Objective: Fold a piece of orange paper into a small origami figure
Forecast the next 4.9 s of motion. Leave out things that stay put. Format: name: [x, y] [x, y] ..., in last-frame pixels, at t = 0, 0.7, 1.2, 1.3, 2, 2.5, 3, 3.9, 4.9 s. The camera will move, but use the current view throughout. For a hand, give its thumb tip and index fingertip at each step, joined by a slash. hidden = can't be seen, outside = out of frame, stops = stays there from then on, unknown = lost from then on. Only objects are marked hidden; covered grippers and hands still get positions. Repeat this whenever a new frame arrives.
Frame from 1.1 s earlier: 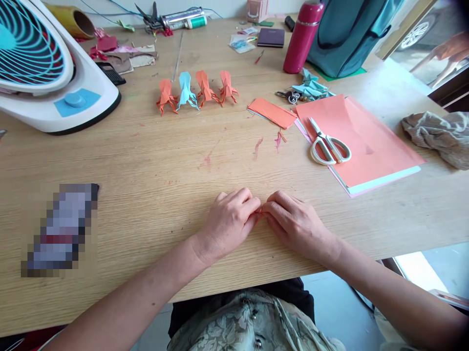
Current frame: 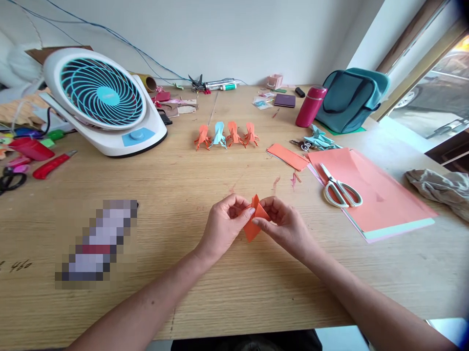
folded orange origami paper: [255, 218] [255, 223] [253, 227] [252, 227] [253, 231] [253, 233] [252, 235] [255, 223] [246, 215]
left hand: [256, 209]/[252, 213] [257, 217]/[251, 219] [258, 219]/[249, 226] [259, 220]/[248, 227] [254, 215]/[244, 229] [255, 214]/[240, 227] [254, 214]/[246, 222] [254, 213]/[246, 221] [249, 213]/[247, 222]
right hand: [252, 220]/[258, 213] [250, 223]/[264, 234] [249, 226]/[264, 237] [248, 228]/[264, 239] [248, 228]/[263, 241] [248, 228]/[264, 241] [247, 233]/[266, 242] [253, 224]/[258, 237] [258, 228]/[253, 204]

